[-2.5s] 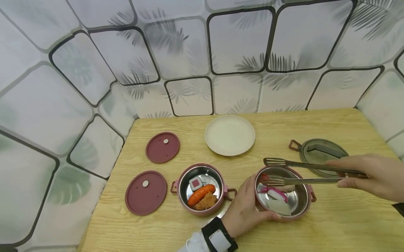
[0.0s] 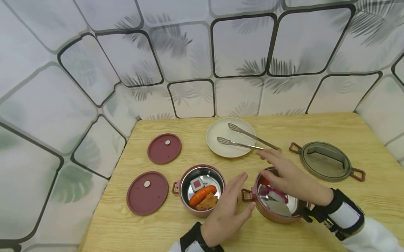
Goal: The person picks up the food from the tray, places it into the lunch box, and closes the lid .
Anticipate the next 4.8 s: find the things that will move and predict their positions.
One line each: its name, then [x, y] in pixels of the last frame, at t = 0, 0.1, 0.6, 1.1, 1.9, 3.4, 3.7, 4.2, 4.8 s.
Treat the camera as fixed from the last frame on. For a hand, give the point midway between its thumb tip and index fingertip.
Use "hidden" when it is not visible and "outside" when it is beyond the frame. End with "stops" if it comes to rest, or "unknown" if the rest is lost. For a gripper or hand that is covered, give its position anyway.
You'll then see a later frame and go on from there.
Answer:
round maroon lid: [148, 193] [148, 193] [148, 193] [148, 193] [151, 190] [194, 185] [202, 187] stops
left hand: [251, 187] [243, 185] [198, 181] [151, 175] [151, 189] [195, 188] [202, 190] [206, 190] [206, 191]
right hand: [258, 161] [252, 166] [229, 180] [213, 189] [209, 192] [215, 191] [220, 184] [222, 181] [217, 179]

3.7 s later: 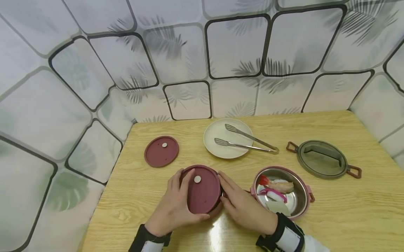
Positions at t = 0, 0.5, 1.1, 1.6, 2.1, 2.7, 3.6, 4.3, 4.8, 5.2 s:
left hand: [200, 192] [204, 193] [204, 193] [201, 192] [201, 192] [191, 170] [190, 168] [197, 170] stops
right hand: [218, 185] [220, 183] [215, 181] [198, 176] [196, 176] [197, 177] [197, 179] stops

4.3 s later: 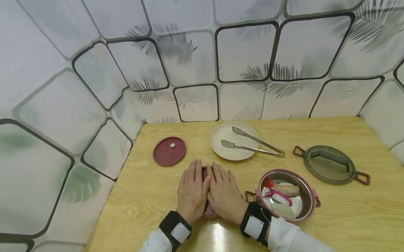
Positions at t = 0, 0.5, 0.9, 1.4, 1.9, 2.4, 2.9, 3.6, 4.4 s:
round maroon lid: [170, 151] [170, 151] [170, 151] [170, 151] [171, 150] [172, 150] [173, 149] [190, 143] [236, 171]
left hand: [204, 169] [206, 170] [205, 169] [171, 147] [170, 151] [172, 151] [172, 151] [189, 146] [232, 175]

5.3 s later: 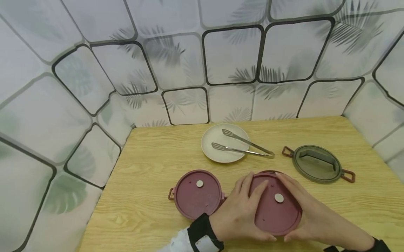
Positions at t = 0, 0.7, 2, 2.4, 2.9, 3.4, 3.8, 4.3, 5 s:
round maroon lid: [275, 204] [282, 202] [280, 197] [279, 196] [277, 196] [275, 195] [274, 196] [272, 197] [275, 197]
left hand: [271, 208] [278, 205] [278, 201] [276, 198] [276, 197] [273, 189] [255, 176] [258, 178] [278, 201]
right hand: [282, 206] [288, 204] [285, 198] [280, 190] [278, 183] [274, 176] [275, 176] [267, 180] [276, 174]

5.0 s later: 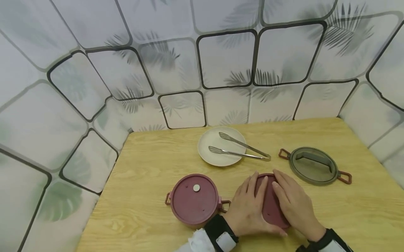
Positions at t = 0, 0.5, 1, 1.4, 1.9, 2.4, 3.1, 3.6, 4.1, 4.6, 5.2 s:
round maroon lid: [271, 200] [271, 201] [270, 202] [270, 202] [270, 202] [271, 203] [275, 205] [279, 203] [260, 197] [229, 197] [205, 195]
pink steel-lined lunch box bowl: hidden hidden hidden hidden hidden hidden [274, 209] [277, 208] [258, 203] [227, 203] [204, 201]
left hand: [274, 203] [272, 203] [272, 204] [271, 204] [272, 206] [265, 205] [262, 206] [265, 205] [247, 202] [216, 202] [193, 200]
right hand: [272, 176] [266, 178] [266, 179] [265, 178] [265, 177] [268, 180] [291, 192] [296, 188] [278, 182] [247, 187] [223, 190]

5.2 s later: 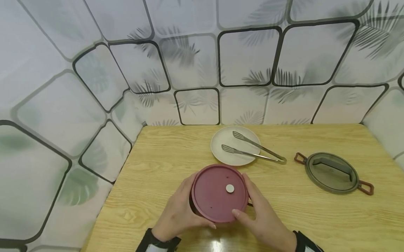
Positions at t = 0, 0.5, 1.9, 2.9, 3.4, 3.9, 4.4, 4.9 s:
round maroon lid: [220, 194] [207, 188] [227, 188] [230, 188] stops
pink steel-lined lunch box bowl: [218, 200] [207, 196] [227, 197] [230, 197] stops
pink steel-lined lunch box bowl with latches: [207, 203] [207, 203] [227, 221] [230, 221] stops
left hand: [207, 198] [192, 191] [214, 201] [218, 199] [202, 173] [209, 172] stops
right hand: [237, 191] [223, 190] [242, 197] [246, 197] [256, 174] [246, 174] [248, 174] [250, 175]

